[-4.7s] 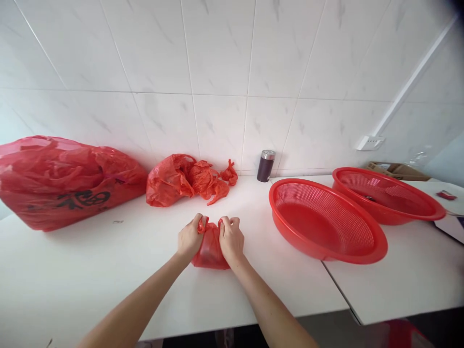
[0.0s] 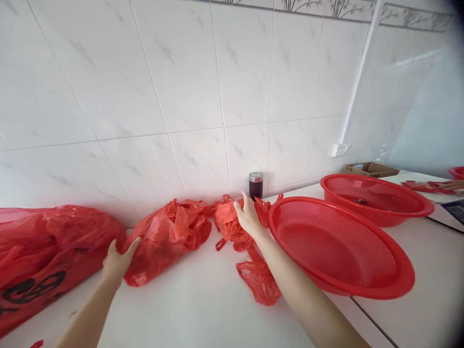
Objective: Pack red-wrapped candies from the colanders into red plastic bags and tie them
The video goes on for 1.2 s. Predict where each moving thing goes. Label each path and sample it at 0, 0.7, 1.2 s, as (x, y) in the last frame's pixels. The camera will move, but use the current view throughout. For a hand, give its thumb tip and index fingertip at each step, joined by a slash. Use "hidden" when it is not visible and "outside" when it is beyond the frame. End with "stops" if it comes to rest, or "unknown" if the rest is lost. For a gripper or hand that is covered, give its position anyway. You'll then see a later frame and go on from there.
thin red plastic bag with handles: (259, 279) (255, 286) (261, 309)
bunch of crumpled red plastic bags: (231, 222) (247, 216) (247, 216)
right hand: (237, 202)/(239, 194) (257, 270)/(249, 271) (332, 241)/(331, 233)

